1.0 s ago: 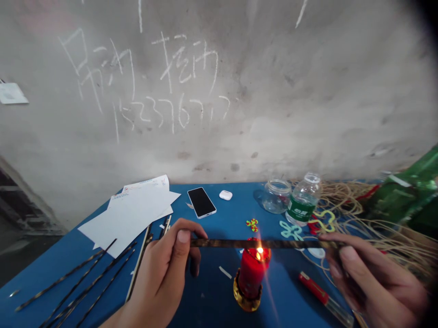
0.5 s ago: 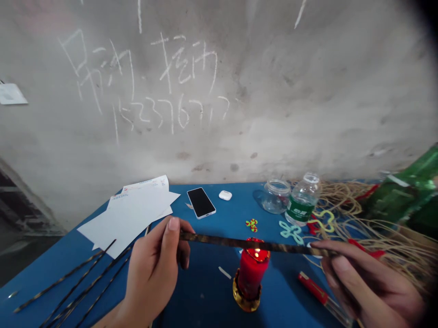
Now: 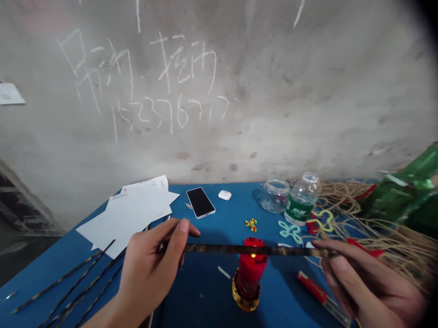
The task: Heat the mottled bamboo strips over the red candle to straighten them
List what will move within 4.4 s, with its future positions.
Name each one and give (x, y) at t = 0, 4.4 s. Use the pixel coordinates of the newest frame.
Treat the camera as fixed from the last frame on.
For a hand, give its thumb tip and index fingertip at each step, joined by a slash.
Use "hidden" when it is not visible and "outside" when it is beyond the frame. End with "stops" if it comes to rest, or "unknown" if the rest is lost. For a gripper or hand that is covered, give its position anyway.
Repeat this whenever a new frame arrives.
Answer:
mottled bamboo strip: (245, 250) (215, 231)
left hand: (186, 220)/(196, 238) (171, 208)/(169, 212)
right hand: (328, 265)/(318, 242) (329, 286)/(299, 245)

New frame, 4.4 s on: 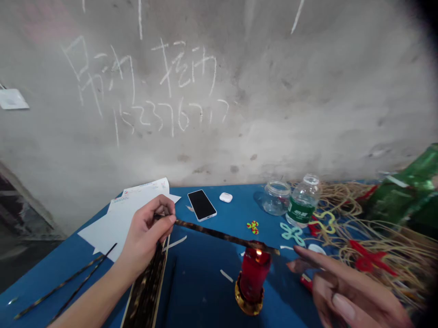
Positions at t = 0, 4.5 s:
mottled bamboo strip: (218, 234) (208, 229)
left hand: (173, 211)/(172, 215) (172, 199)/(171, 204)

